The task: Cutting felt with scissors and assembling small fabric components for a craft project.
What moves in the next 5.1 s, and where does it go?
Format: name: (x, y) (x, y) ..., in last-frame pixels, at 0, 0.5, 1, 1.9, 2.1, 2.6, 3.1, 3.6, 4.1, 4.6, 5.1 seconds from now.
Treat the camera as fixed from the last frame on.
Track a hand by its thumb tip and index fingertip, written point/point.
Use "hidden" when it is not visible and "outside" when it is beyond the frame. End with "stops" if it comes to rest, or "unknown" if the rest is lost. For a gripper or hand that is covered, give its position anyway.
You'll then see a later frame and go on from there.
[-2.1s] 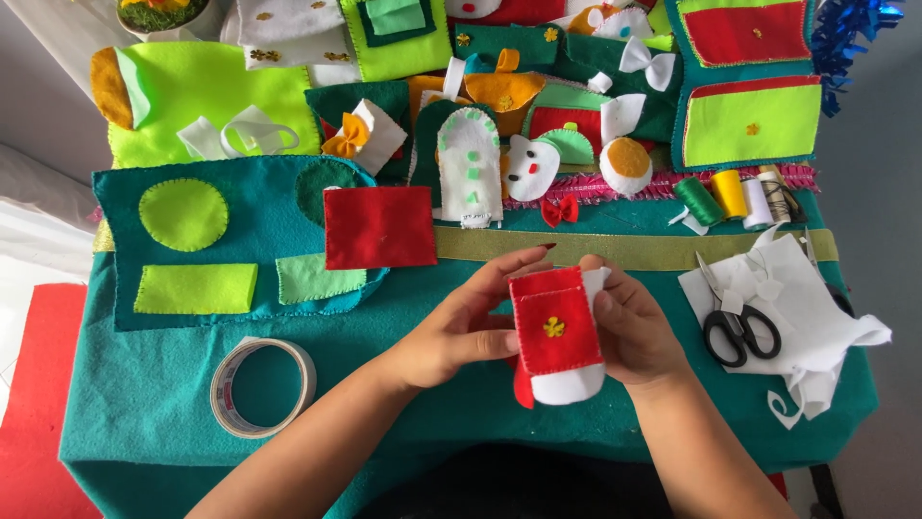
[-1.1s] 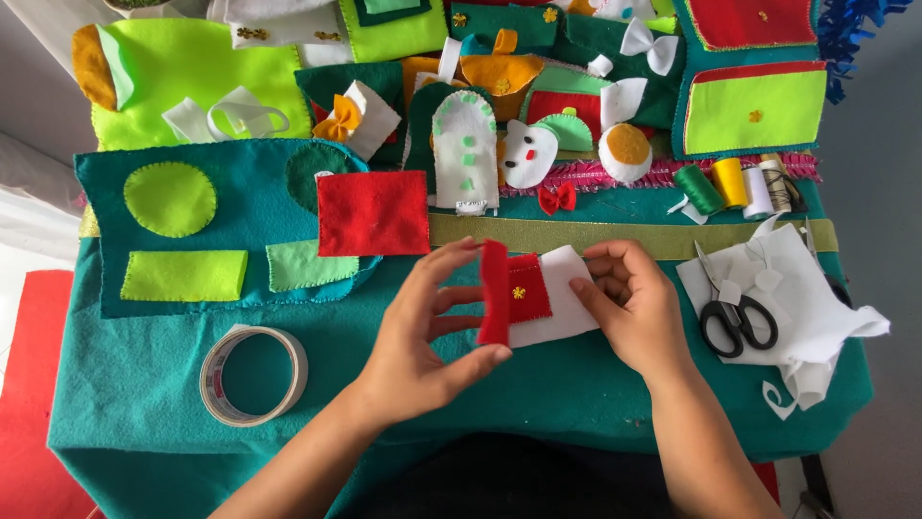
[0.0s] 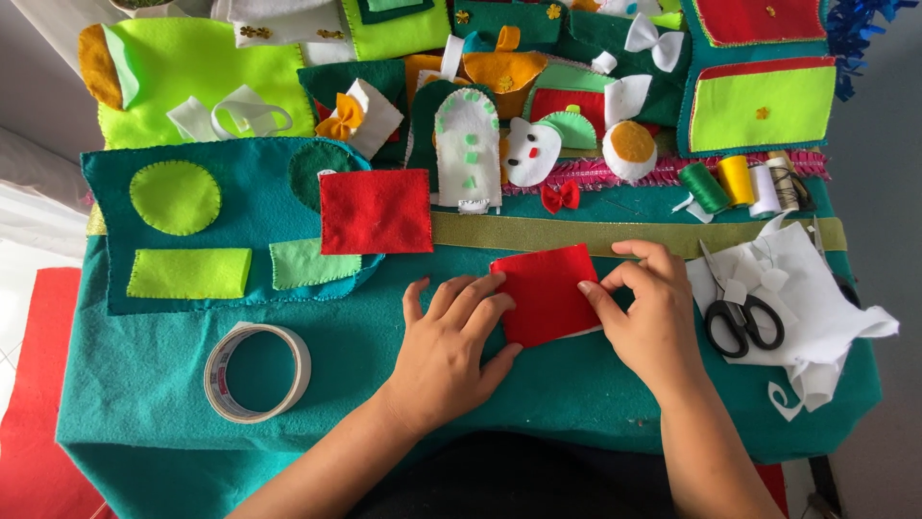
red and white felt pouch: (547, 294) (553, 296) (571, 284) (550, 294) (550, 294) (562, 280) stops
left hand: (513, 343)/(509, 310) (500, 345)/(521, 286) (510, 352)/(523, 291) (536, 358)/(529, 278) (534, 358)/(513, 274) (528, 350)/(514, 272) stops
right hand: (584, 282)/(606, 294) (589, 285)/(609, 266) (475, 339)/(494, 261) (564, 310)/(604, 257) (563, 299)/(587, 242) (501, 308)/(502, 259) stops

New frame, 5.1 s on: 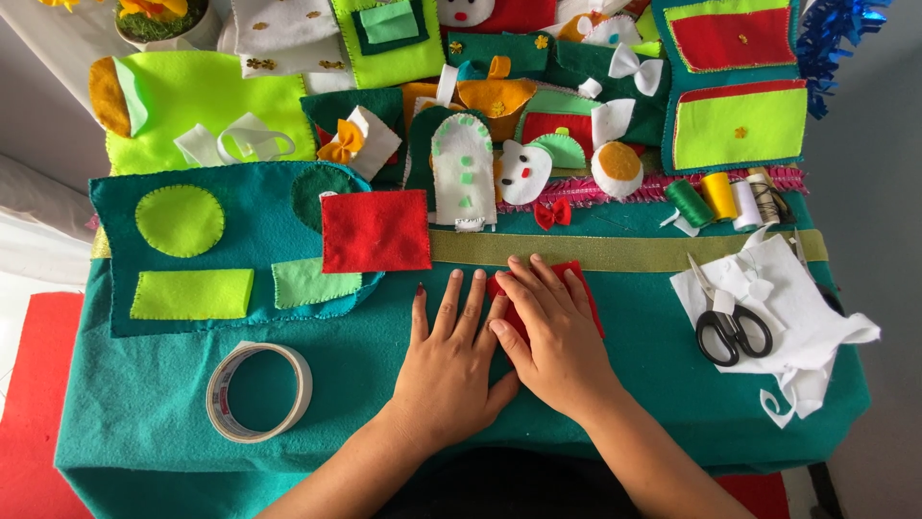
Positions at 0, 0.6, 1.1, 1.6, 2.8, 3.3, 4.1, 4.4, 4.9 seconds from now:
black-handled scissors: (723, 314) (723, 314) (723, 314) (723, 314) (861, 337) outside (873, 326) (902, 328) (890, 333)
white felt sheet: (771, 308) (771, 308) (771, 308) (771, 308) (771, 308) (764, 296) (700, 269) (763, 248) (772, 312)
left hand: (525, 365)/(509, 288) (525, 364)/(509, 286) (476, 347)/(485, 324) (449, 313)/(433, 276) (641, 339)/(628, 303) (712, 267)/(712, 227) (638, 242)/(660, 243) (731, 228)/(772, 199) (730, 283)/(802, 241)
right hand: (497, 321)/(498, 275) (497, 321)/(498, 275) (598, 289)/(588, 264) (582, 318)/(573, 315) (879, 373)/(852, 344) (906, 356)/outside (866, 366)/(891, 328) (883, 358)/(921, 325) (876, 365)/(920, 339)

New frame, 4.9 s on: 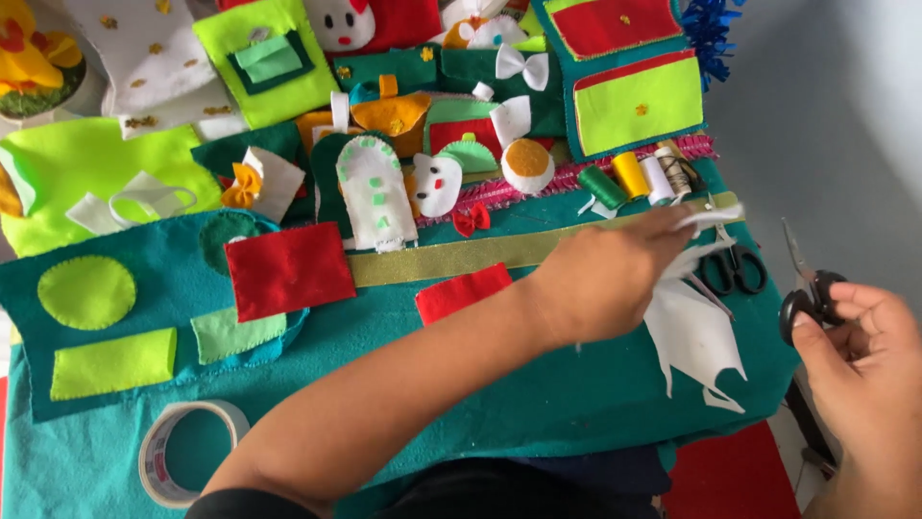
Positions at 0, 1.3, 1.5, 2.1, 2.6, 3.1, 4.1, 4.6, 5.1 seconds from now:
black-handled scissors: (807, 288) (791, 284) (776, 330) (838, 239) (737, 273) (743, 300) (585, 366) (580, 358) (572, 355)
white felt sheet: (684, 288) (666, 180) (690, 204) (546, 257) (480, 304) (464, 290) (463, 303) (459, 305) (451, 307)
left hand: (643, 265)/(700, 215) (669, 242)/(698, 67) (690, 276)/(727, 84) (517, 327)/(518, 222) (452, 352)/(434, 281) (447, 344)/(416, 273) (442, 355)/(414, 275) (446, 358)/(417, 276) (445, 362)/(416, 280)
right hand: (802, 321)/(838, 289) (779, 284)/(744, 265) (747, 294)/(712, 268) (802, 231)/(840, 199) (698, 284)/(728, 252) (698, 316)/(708, 299) (594, 358)/(556, 398) (574, 357)/(564, 391) (565, 357)/(568, 396)

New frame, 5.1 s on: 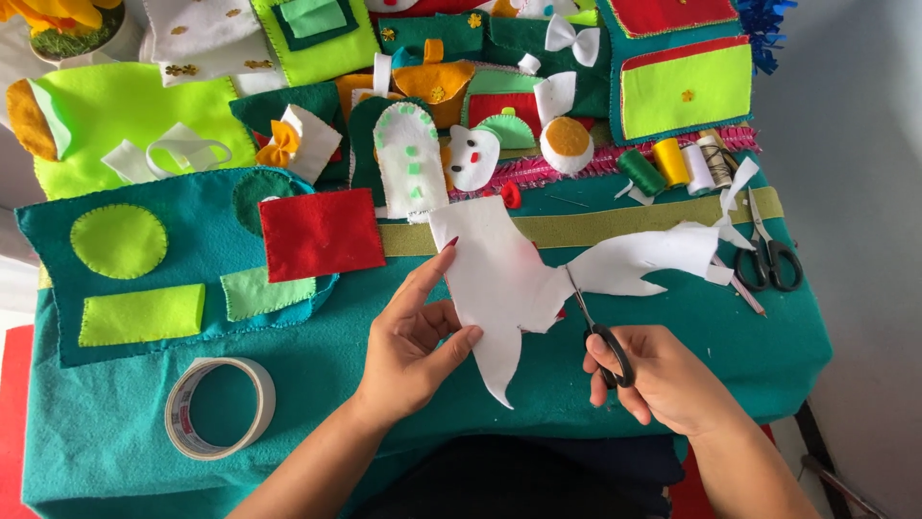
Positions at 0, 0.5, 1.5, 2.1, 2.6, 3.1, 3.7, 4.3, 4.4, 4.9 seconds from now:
black-handled scissors: (598, 337) (605, 337) (654, 307) (610, 328) (682, 292) (733, 216) (560, 378) (595, 358) (596, 363) (592, 369)
white felt sheet: (496, 274) (496, 273) (475, 279) (506, 296) (541, 285) (526, 213) (483, 202) (498, 240) (494, 240) (477, 239)
left hand: (475, 334)/(450, 251) (474, 334)/(448, 251) (450, 313)/(459, 275) (487, 344)/(482, 253) (480, 334)/(484, 245) (492, 287)/(526, 250) (481, 300)/(484, 215) (481, 327)/(484, 228) (477, 329)/(481, 226) (466, 335)/(474, 224)
right hand: (589, 339)/(589, 379) (595, 341)/(596, 381) (650, 342)/(650, 321) (572, 357)/(590, 316) (617, 323)/(647, 317) (664, 239)/(679, 203) (573, 400)/(507, 392) (610, 391)/(539, 368) (607, 397)/(541, 370) (600, 406)/(545, 386)

